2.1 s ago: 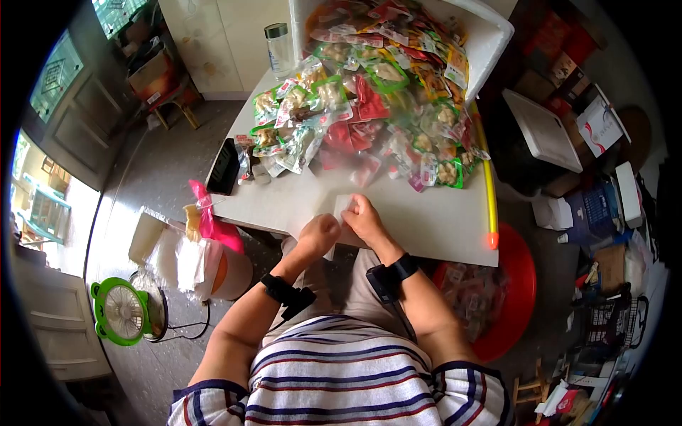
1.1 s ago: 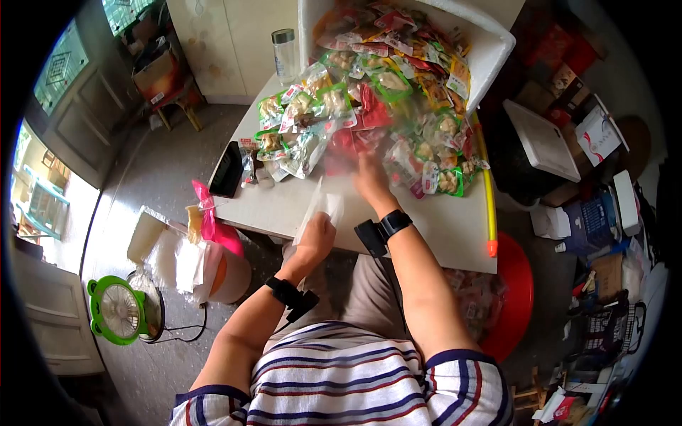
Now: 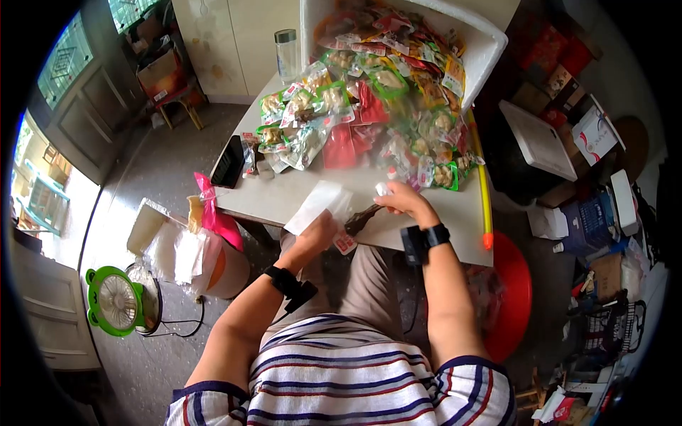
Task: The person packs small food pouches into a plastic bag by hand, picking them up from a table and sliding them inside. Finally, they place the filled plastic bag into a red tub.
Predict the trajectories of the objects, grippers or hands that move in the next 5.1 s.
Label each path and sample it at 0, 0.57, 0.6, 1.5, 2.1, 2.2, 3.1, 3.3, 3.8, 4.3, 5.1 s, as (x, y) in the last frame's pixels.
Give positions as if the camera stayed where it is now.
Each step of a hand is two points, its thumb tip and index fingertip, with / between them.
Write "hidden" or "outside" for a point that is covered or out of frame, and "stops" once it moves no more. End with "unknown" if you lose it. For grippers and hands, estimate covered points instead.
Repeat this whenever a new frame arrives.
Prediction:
clear plastic bag: (321, 208) (330, 208) (331, 208) (332, 213) (336, 202) (334, 199) (331, 195) (331, 197) (331, 196) (319, 198) (322, 201)
clear pouch of brown meat: (361, 218) (392, 232) (390, 231) (367, 233) (336, 198) (332, 194) (328, 191) (328, 193) (325, 192) (324, 194) hidden
clear pouch of brown meat: hidden hidden hidden hidden hidden hidden hidden (385, 153) (379, 130) (384, 224) (363, 222)
purple and white snack pouch: hidden hidden hidden hidden (417, 172) (417, 172) (399, 187) (397, 204) stops
left hand: (334, 226)/(329, 225) (345, 222)/(339, 224) (347, 223)/(340, 224) (352, 235)/(352, 230) (360, 237)/(362, 231) (357, 233)/(359, 227) (351, 230)/(352, 221) (351, 230)/(351, 222) (351, 230)/(351, 221) (341, 229)/(338, 230) (353, 237)/(350, 235)
right hand: (379, 201)/(378, 199) (425, 228)/(423, 228) (423, 228)/(421, 227) (388, 234)/(383, 231) (371, 224)/(368, 222) (369, 220)/(367, 217) (389, 171)/(397, 169) (393, 166)/(404, 169) (389, 148)/(393, 149) (411, 240)/(409, 237) (382, 231)/(380, 229)

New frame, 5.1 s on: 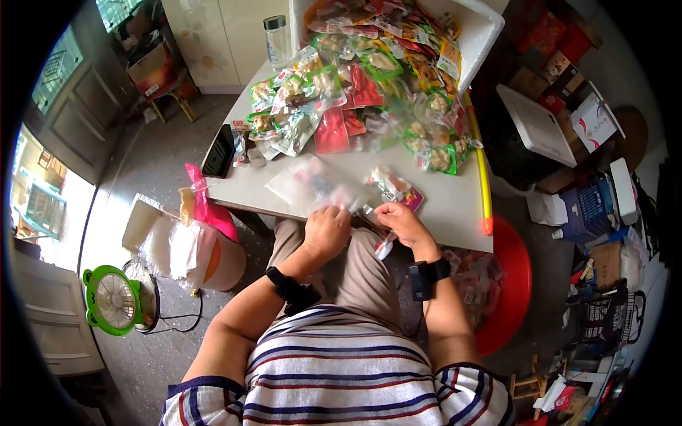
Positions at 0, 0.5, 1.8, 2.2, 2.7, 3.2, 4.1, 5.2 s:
clear plastic bag: (314, 186) (315, 189) (304, 193) (333, 204) (383, 279) (500, 282) (472, 270) hidden
clear pouch of brown meat: (357, 208) (326, 194) hidden hidden hidden hidden hidden hidden
clear pouch of brown meat: (388, 240) (359, 232) hidden hidden hidden hidden hidden hidden
left hand: (347, 223)/(344, 222) (342, 222)/(339, 224) (325, 236)/(332, 222) (324, 237)/(335, 228) (363, 268)/(384, 258) (312, 262)/(315, 255) (306, 264)/(308, 259) (178, 251)/(174, 248)
right hand: (378, 216)/(375, 214) (365, 233)/(369, 216) (347, 223)/(347, 215) (346, 230)/(348, 211) (395, 280)/(406, 277) (521, 292)/(518, 292) (463, 268)/(463, 266) (359, 264)/(360, 257)

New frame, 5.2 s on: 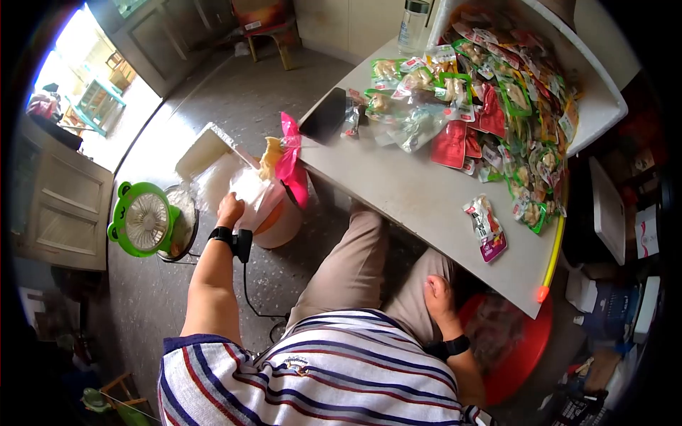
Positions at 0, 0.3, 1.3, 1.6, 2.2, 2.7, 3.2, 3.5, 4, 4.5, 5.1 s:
purple and white snack pouch: (485, 228) (485, 228) (485, 228) (485, 228) (485, 228) (484, 225) (482, 235) (487, 242) stops
clear plastic bag: (218, 183) (218, 179) (411, 223) (406, 203) (410, 193) (413, 195) (416, 198) (416, 199) (423, 203) (420, 201) (416, 198)
left hand: (238, 198)/(234, 192) (227, 189)/(225, 192) (372, 177)/(372, 181) (413, 214)/(410, 200) (434, 238)/(425, 231) (426, 232)/(421, 230) (435, 229)/(428, 229) (438, 226)/(431, 225) (443, 239)/(441, 238) (435, 233)/(429, 232) (429, 234)/(429, 229)
right hand: (427, 285)/(430, 279) (429, 282)/(431, 277) (461, 233)/(461, 225) (448, 212)/(452, 208) (449, 209)/(452, 206) (476, 242)/(495, 227) (483, 254)/(494, 241) (458, 246)/(465, 239) (447, 229)/(443, 231) (449, 231)/(445, 232) (443, 231)/(441, 230)

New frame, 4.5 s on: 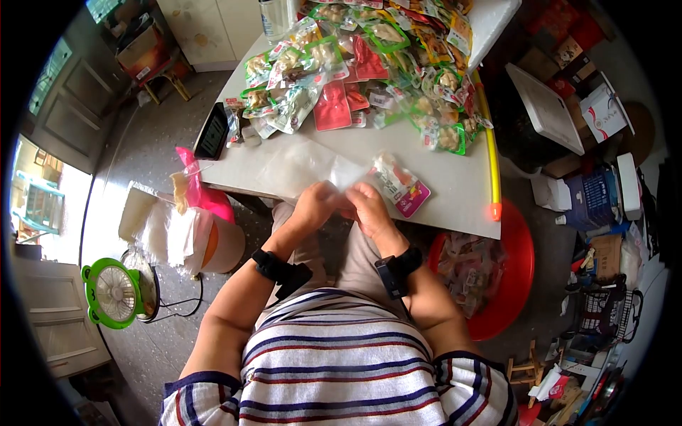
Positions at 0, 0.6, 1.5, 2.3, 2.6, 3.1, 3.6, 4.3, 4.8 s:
purple and white snack pouch: (400, 183) (400, 183) (397, 186) (380, 190) (386, 207) (396, 213) (376, 195) (356, 177) (344, 158)
clear plastic bag: (310, 174) (307, 172) (310, 171) (312, 172) (312, 171) (320, 172) (320, 168) (333, 170) (341, 163)
left hand: (339, 197)/(334, 198) (335, 200)/(335, 195) (338, 197)/(335, 190) (345, 197)/(337, 192) (346, 197)/(338, 194) (349, 195)/(345, 192) (355, 193)/(351, 188) (358, 204)/(357, 197) (364, 203)/(365, 193)
right hand: (349, 189)/(346, 192) (342, 192)/(342, 191) (402, 184)/(414, 172) (395, 173)/(406, 161) (408, 194)/(405, 195) (429, 207)/(426, 206) (398, 208)/(395, 209) (377, 200)/(375, 200) (368, 191)/(366, 183)

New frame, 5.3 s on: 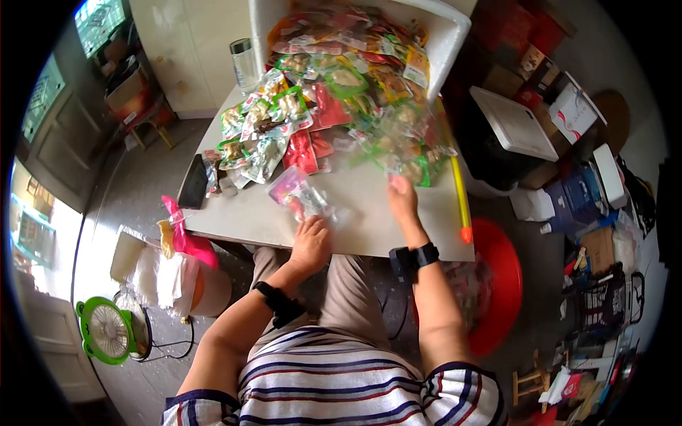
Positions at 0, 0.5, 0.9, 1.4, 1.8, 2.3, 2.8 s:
purple and white snack pouch: (299, 198) (349, 195) (350, 193) (379, 202) (364, 199) stops
clear plastic bag: (304, 202) (346, 203) (342, 203) (376, 210) (360, 207) stops
purple and white snack pouch: hidden hidden hidden hidden hidden (247, 164) (275, 210)
left hand: (328, 241)/(330, 230) (338, 233)/(339, 225) (259, 257)/(255, 246) (175, 272)/(167, 263) (239, 187)/(235, 182) (231, 167)/(234, 169) (243, 196)/(249, 199)
right hand: (386, 184)/(392, 179) (357, 202)/(365, 185) (338, 227)/(341, 216) (381, 231)/(383, 220) (363, 231)/(366, 220) (363, 231)/(367, 221) (363, 228)/(372, 216)

